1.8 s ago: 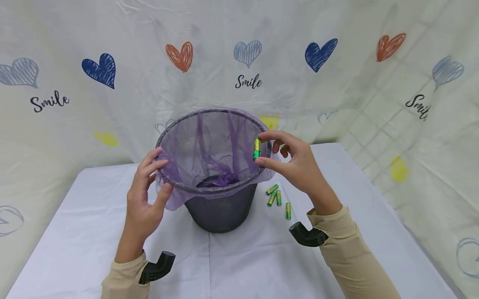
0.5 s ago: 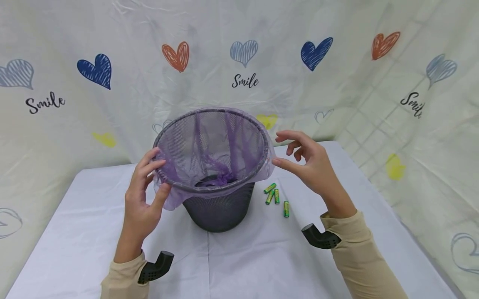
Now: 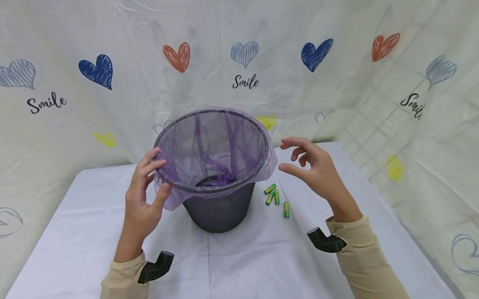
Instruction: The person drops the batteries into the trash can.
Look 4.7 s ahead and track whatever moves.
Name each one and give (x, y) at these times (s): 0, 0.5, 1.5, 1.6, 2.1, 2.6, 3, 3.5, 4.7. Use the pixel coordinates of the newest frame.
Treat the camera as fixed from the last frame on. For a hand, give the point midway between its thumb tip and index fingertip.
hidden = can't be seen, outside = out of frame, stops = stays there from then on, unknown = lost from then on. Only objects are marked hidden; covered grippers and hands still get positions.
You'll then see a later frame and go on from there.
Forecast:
right hand: (288, 155) (294, 159) (299, 168) (300, 168) (301, 173) (304, 178) (306, 182) (305, 188) (295, 201)

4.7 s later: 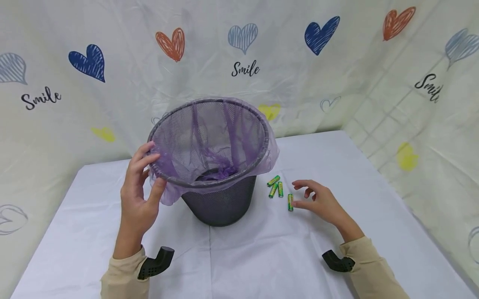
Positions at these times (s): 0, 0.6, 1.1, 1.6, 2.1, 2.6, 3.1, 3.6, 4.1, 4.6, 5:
green and yellow battery: (290, 202) (290, 202) (291, 203) (291, 202) (291, 198) (292, 194) (291, 193) (295, 189) (282, 185) (284, 179) (283, 175)
right hand: (299, 194) (296, 201) (295, 204) (295, 203) (296, 199) (297, 196) (296, 193) (300, 190) (290, 187) (292, 181) (291, 177)

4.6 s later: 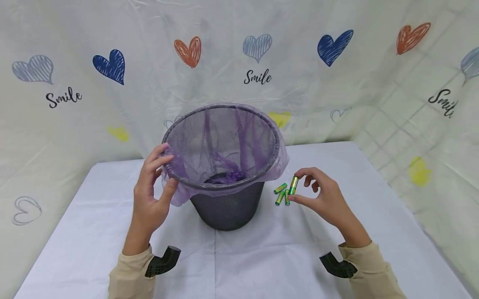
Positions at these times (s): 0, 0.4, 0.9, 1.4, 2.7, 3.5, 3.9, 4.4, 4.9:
green and yellow battery: (293, 185) (292, 181) (293, 173) (293, 165) (277, 148) (270, 141) hidden hidden hidden
right hand: (300, 189) (299, 184) (301, 176) (300, 168) (285, 151) (277, 143) (276, 144) (286, 146) (294, 149)

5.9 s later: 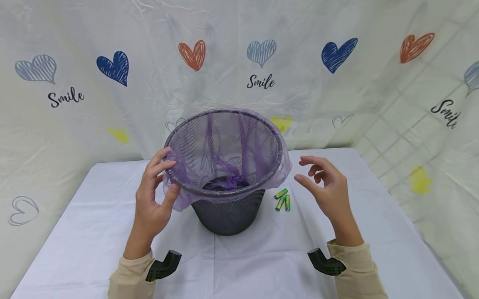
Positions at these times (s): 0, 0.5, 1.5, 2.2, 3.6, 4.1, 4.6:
right hand: (306, 169) (306, 172) (302, 175) (300, 180) (290, 193) stops

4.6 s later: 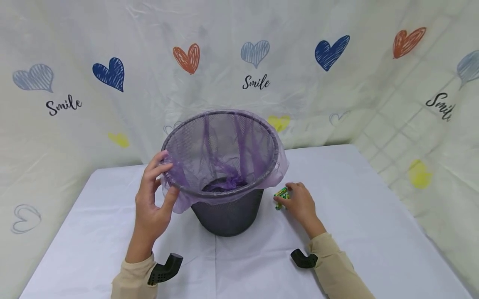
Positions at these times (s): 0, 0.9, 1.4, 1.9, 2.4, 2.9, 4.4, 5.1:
green and yellow battery: (281, 192) (280, 193) (278, 187) (285, 180) (289, 170) (289, 165) (295, 152) (289, 147)
right hand: (288, 192) (285, 194) (283, 187) (289, 181) (295, 171) (296, 167) (305, 152) (299, 147)

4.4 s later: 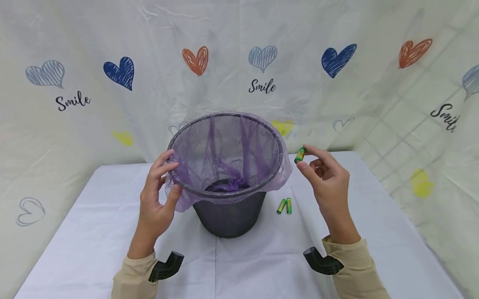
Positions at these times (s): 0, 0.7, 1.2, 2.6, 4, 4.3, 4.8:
green and yellow battery: (300, 155) (295, 150) (289, 149) hidden hidden hidden hidden
right hand: (310, 157) (304, 151) (298, 150) (289, 153) (301, 161) (304, 163) (305, 168)

